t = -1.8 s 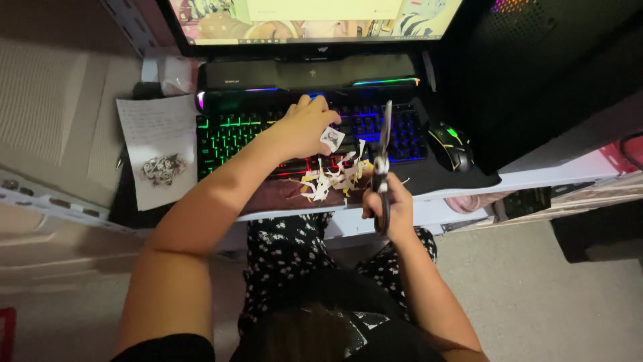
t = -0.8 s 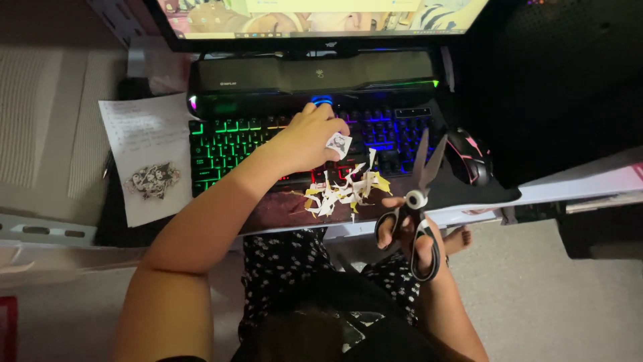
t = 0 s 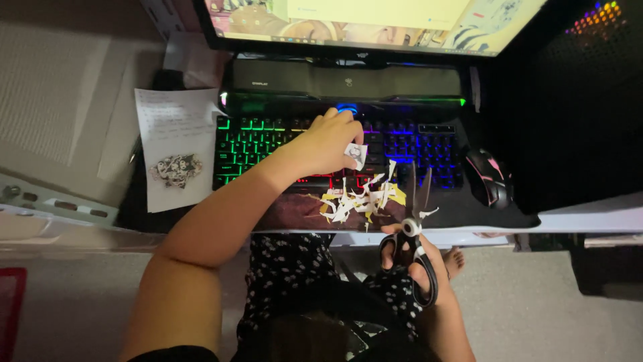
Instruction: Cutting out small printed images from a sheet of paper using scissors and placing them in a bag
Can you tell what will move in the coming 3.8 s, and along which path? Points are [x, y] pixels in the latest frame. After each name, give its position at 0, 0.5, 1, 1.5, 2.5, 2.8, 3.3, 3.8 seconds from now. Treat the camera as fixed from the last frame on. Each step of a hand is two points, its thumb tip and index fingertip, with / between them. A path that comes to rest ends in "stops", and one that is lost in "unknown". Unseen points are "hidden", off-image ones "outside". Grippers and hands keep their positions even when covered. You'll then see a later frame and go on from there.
scissors with black and white handles: [411, 227] [414, 228] [419, 226] [430, 215] [414, 225] stops
small paper piece with printed image: [356, 156] [407, 167] [427, 176] [428, 185] [421, 186] stops
left hand: [355, 168]/[358, 146] [405, 175]/[409, 156] [427, 179]/[417, 171] [420, 191]/[416, 188] [417, 200]/[416, 194] [415, 201]/[415, 195] [414, 203]/[415, 197] [415, 192]/[411, 192]
right hand: [413, 268]/[399, 250] [412, 278]/[385, 218] [417, 277]/[389, 219] [420, 265]/[401, 208] [403, 287]/[391, 216] [403, 289]/[387, 220] [402, 286]/[386, 219] [409, 283]/[388, 217]

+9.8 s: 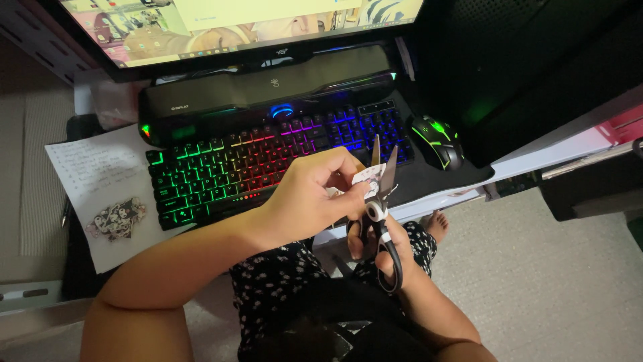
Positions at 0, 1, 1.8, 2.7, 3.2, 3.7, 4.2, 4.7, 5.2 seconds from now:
left hand: [363, 186]/[353, 189] [370, 189]/[358, 190] [370, 187]/[359, 191] [362, 177]/[362, 169] [362, 176]/[363, 164] [361, 175]/[362, 164] [359, 176]/[362, 165] [364, 183]/[360, 179] [368, 187]/[362, 187]

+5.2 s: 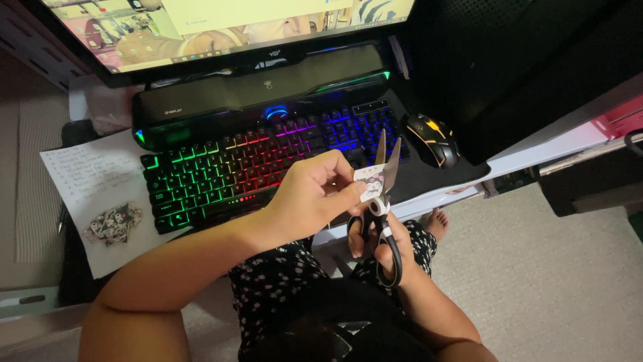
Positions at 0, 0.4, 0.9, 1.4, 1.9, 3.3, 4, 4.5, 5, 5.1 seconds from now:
small paper piece with printed image: [370, 182] [370, 182] [372, 182] [361, 167] [363, 170] [362, 166] [361, 165] [359, 167] stops
left hand: [361, 187]/[356, 187] [364, 188]/[358, 189] [366, 191]/[362, 192] [353, 167]/[351, 170] [353, 172]/[349, 173] [352, 168]/[351, 167] [349, 164]/[349, 160] [348, 161]/[348, 156] stops
right hand: [386, 257]/[353, 212] [385, 252]/[353, 210] [381, 248]/[353, 205] [379, 243]/[351, 209] [382, 247]/[352, 207] [379, 252]/[350, 214] [376, 251]/[349, 215] [374, 252]/[349, 218] stops

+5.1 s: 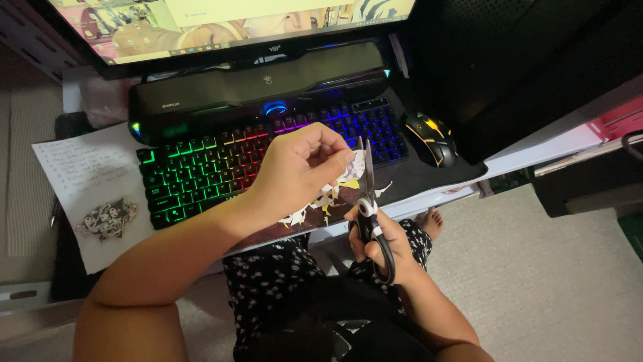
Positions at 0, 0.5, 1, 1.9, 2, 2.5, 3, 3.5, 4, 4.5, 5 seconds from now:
small paper piece with printed image: [355, 165] [352, 152] [358, 164] [363, 159] [364, 158] [362, 168] [362, 173] [362, 176] [366, 175] [371, 181] [372, 182]
left hand: [345, 155]/[346, 152] [351, 161]/[348, 164] [356, 172]/[349, 176] [360, 169]/[356, 169] [356, 169]/[353, 171] [355, 178]/[349, 179] [359, 177]/[354, 178] [360, 180]/[356, 181] [362, 188]/[349, 191] [361, 176]/[359, 171] [361, 177]/[360, 179]
right hand: [369, 251]/[348, 218] [368, 249]/[348, 218] [372, 252]/[347, 213] [374, 255]/[348, 217] [373, 254]/[349, 217] [376, 262]/[351, 220] [376, 261]/[351, 222] [377, 266]/[349, 220] [382, 258]/[353, 216] [386, 252]/[352, 216] [385, 251]/[352, 216]

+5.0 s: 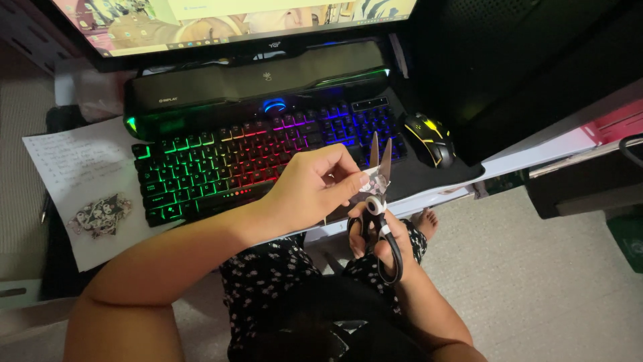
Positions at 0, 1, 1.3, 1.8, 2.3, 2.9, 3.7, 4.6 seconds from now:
small paper piece with printed image: [372, 181] [367, 176] [364, 176] [357, 170] [360, 158] [361, 162] stops
left hand: [361, 176]/[360, 178] [357, 167]/[357, 169] [355, 167]/[352, 169] [352, 160]/[351, 161] [355, 171]/[351, 170] stops
right hand: [384, 250]/[351, 215] [378, 248]/[350, 213] [378, 251]/[350, 212] [373, 249]/[349, 214] [372, 247]/[350, 214] [371, 254]/[346, 215] stops

